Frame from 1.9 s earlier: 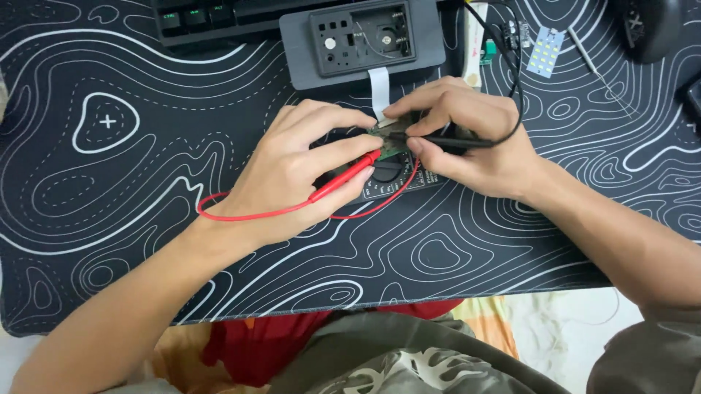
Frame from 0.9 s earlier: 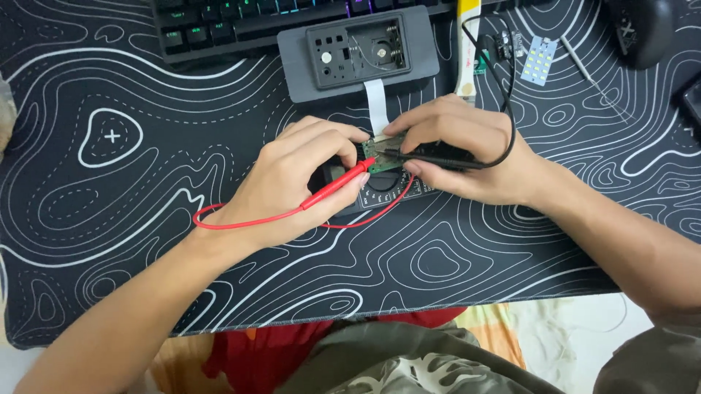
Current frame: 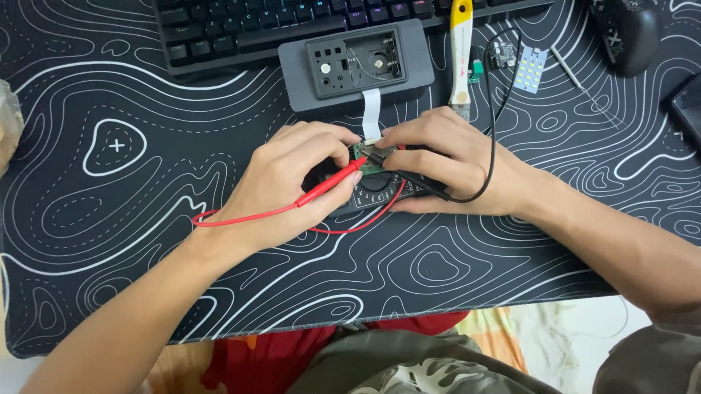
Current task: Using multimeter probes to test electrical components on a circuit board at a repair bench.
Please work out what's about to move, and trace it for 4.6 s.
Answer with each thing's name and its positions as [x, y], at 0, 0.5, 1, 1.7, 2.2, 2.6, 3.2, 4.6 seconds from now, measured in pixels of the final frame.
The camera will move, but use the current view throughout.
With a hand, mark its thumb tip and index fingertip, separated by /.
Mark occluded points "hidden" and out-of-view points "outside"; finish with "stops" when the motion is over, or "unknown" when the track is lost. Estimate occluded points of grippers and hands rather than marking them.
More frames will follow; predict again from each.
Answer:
red multimeter probe: [331, 183] [329, 183] [329, 180] [333, 167] [337, 164] [326, 158] [323, 165] [331, 164]
black multimeter probe: [412, 177] [425, 167] [454, 155] [449, 138] [444, 137] [440, 141] [442, 144] [452, 135]
left hand: [354, 176]/[344, 175] [355, 177]/[340, 179] [351, 164]/[346, 159] [361, 164]/[360, 154] [361, 164]/[360, 160] [350, 160]/[346, 161] [349, 170]/[349, 168] [356, 164]/[356, 160]
right hand: [391, 209]/[386, 165] [413, 180]/[398, 147] [428, 162]/[408, 157] [420, 140]/[409, 145] [421, 135]/[412, 135] [418, 141]/[412, 142] [421, 145]/[414, 141] [424, 133]/[416, 121]

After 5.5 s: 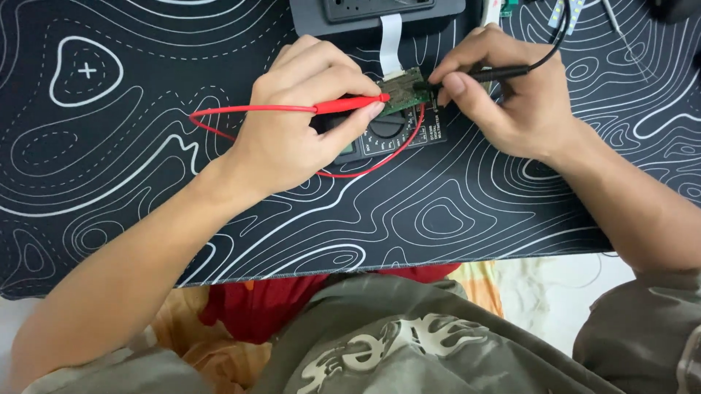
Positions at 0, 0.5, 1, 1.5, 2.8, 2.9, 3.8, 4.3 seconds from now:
red multimeter probe: [350, 104] [345, 101] [335, 97] [340, 99] [348, 108] [349, 107] stops
black multimeter probe: [478, 77] [462, 69] [466, 69] [459, 73] [486, 75] [486, 76] [482, 83] [483, 84]
right hand: [448, 75]/[438, 75] [421, 113]/[428, 70] [427, 117]/[434, 74] [422, 114]/[429, 76] [450, 79]/[443, 76] [451, 78]/[443, 75] [436, 91]/[439, 82] [437, 94]/[439, 82]

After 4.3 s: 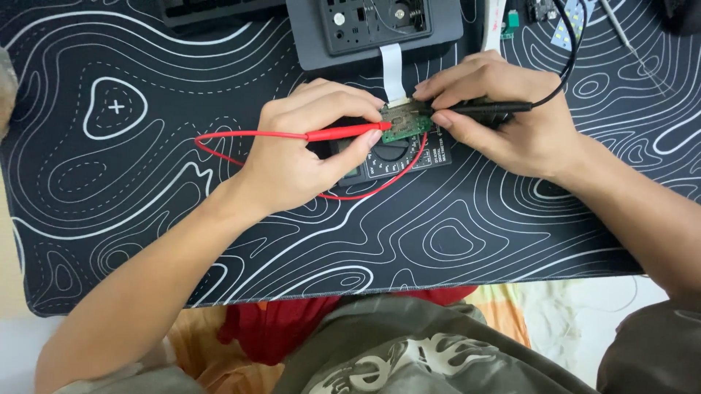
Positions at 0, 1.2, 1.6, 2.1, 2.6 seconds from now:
right hand: [435, 119]/[437, 108] [431, 108]/[429, 99] [429, 107]/[428, 98] stops

